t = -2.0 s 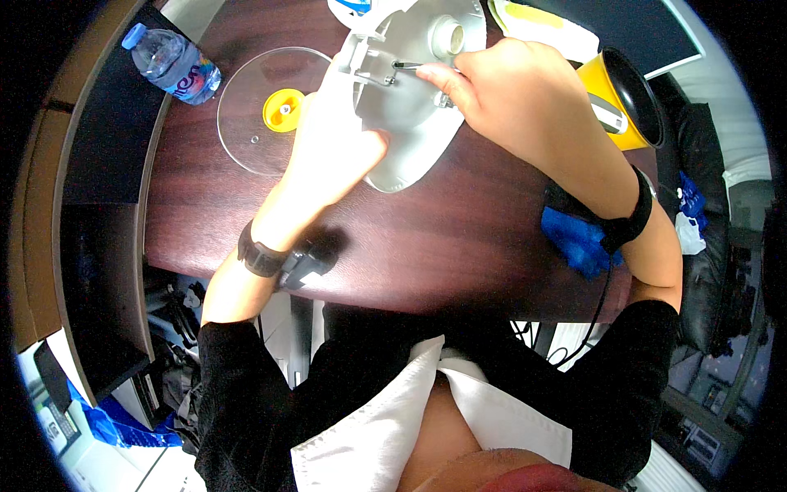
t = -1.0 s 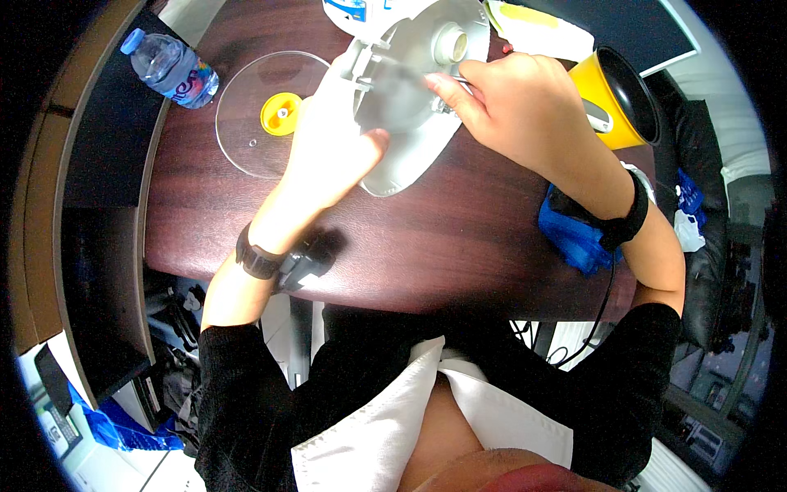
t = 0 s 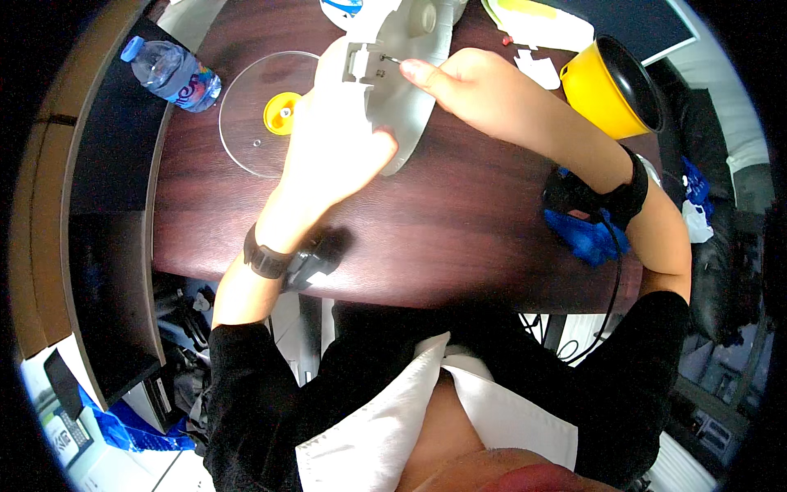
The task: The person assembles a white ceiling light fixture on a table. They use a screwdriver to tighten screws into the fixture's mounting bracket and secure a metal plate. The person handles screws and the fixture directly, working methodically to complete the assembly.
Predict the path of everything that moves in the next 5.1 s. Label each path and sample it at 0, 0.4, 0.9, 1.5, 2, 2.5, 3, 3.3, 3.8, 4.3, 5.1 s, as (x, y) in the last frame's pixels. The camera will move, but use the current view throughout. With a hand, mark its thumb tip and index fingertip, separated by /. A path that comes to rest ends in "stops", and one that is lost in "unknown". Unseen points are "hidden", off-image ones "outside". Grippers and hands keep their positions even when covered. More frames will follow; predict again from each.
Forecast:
white plastic fixture housing: (396, 76) (413, 88) (408, 88) (412, 88) (410, 87) (414, 87) (415, 85) (415, 87) (404, 82) (422, 93) (422, 93)
gray-handled screwdriver: (395, 60) (523, 136) (553, 137) (464, 82) (461, 74) (464, 81) (464, 80) (459, 90) (449, 115) (465, 100) (463, 97)
left hand: (380, 126)/(365, 50) (381, 123)/(369, 53) (374, 120)/(363, 57) (374, 123)/(366, 59) (374, 127)/(367, 60) (374, 135)/(370, 60) (376, 144)/(372, 47) (385, 147)/(372, 54) (385, 146)/(377, 52) (374, 144)/(378, 54) (376, 146)/(377, 54)
right hand: (420, 89)/(449, 110) (515, 75)/(498, 90) (565, 120)/(541, 129) (490, 96)/(522, 102) (487, 88)/(523, 97) (492, 92)/(530, 108) (487, 88)/(529, 106) (476, 97)/(526, 125) (461, 118)/(500, 177) (486, 111)/(522, 135) (483, 107)/(521, 131)

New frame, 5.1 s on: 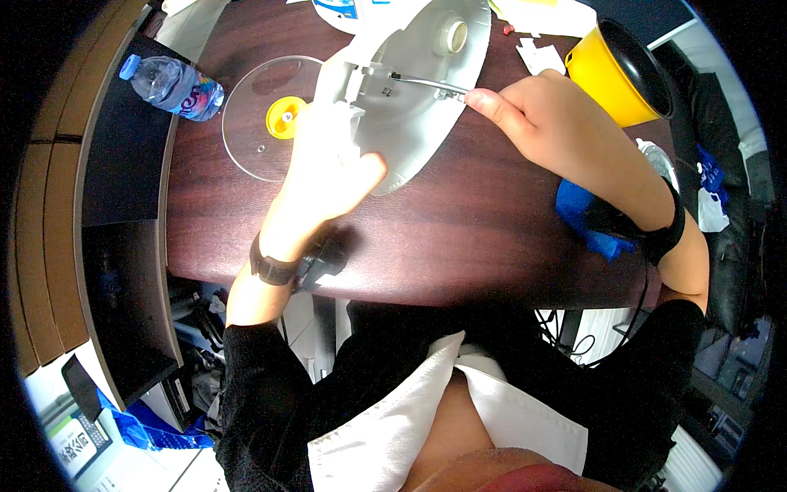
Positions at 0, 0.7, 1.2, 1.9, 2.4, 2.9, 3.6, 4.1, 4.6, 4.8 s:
white plastic fixture housing: (412, 90) (411, 89) (408, 90) (406, 90) (397, 82) (401, 86) (396, 83) stops
gray-handled screwdriver: (457, 90) (451, 109) (452, 107) (449, 98) (434, 124) (449, 98) (435, 121) (445, 101) (435, 95) (431, 121)
left hand: (370, 148)/(363, 55) (370, 142)/(362, 57) (369, 137)/(355, 56) (368, 139)/(358, 56) (370, 138)/(356, 57) (367, 131)/(350, 53) stops
right hand: (477, 100)/(521, 121) (462, 114)/(508, 168) (469, 120)/(507, 138) (469, 110)/(514, 130) (448, 125)/(497, 185) (469, 112)/(507, 123) (447, 121)/(500, 176) (462, 115)/(496, 130) (448, 107)/(493, 139) (441, 120)/(493, 176)

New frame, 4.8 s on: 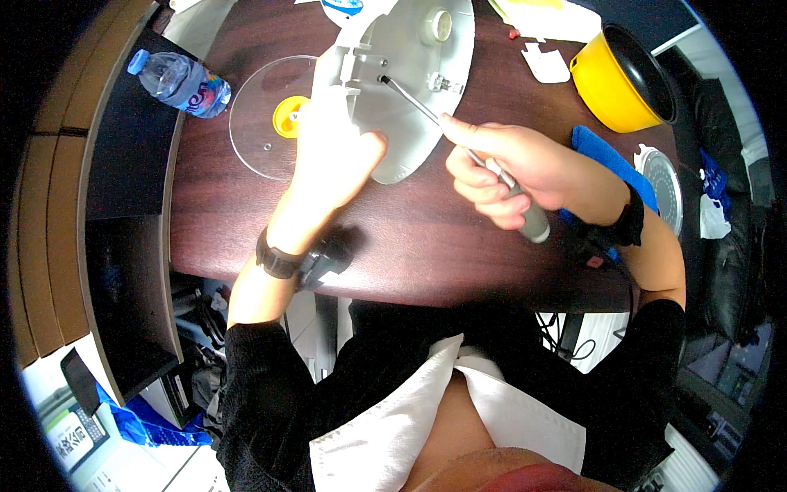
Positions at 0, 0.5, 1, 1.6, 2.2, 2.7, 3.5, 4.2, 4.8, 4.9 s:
white plastic fixture housing: (403, 82) (402, 84) (402, 84) (401, 85) (408, 90) (416, 93) (419, 95) (418, 94) (411, 86) (410, 87)
gray-handled screwdriver: (438, 122) (450, 98) (448, 100) (439, 106) (455, 116) (449, 107) (452, 141) (449, 109) (419, 137) (427, 151)
right hand: (448, 121)/(498, 177) (466, 114)/(497, 133) (467, 113)/(506, 130) (452, 111)/(505, 163) (468, 135)/(493, 148) (467, 121)/(502, 143) (465, 151)/(494, 165) (463, 121)/(500, 149) (427, 144)/(450, 215) (440, 155)/(469, 193)

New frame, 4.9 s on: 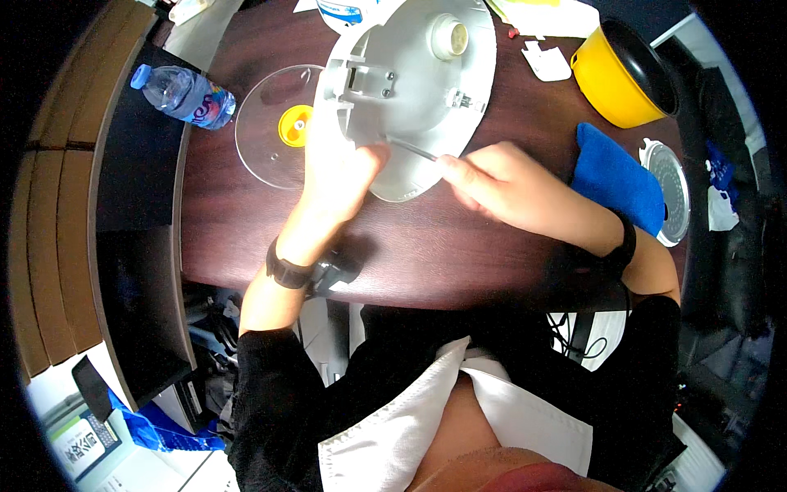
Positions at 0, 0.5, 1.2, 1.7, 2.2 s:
gray-handled screwdriver: (430, 156) (453, 106) (439, 124) (441, 157) (455, 112)
right hand: (444, 160)/(474, 196) (472, 120)/(515, 139) (447, 135)/(483, 180) (454, 164)/(490, 194) (471, 125)/(510, 144)

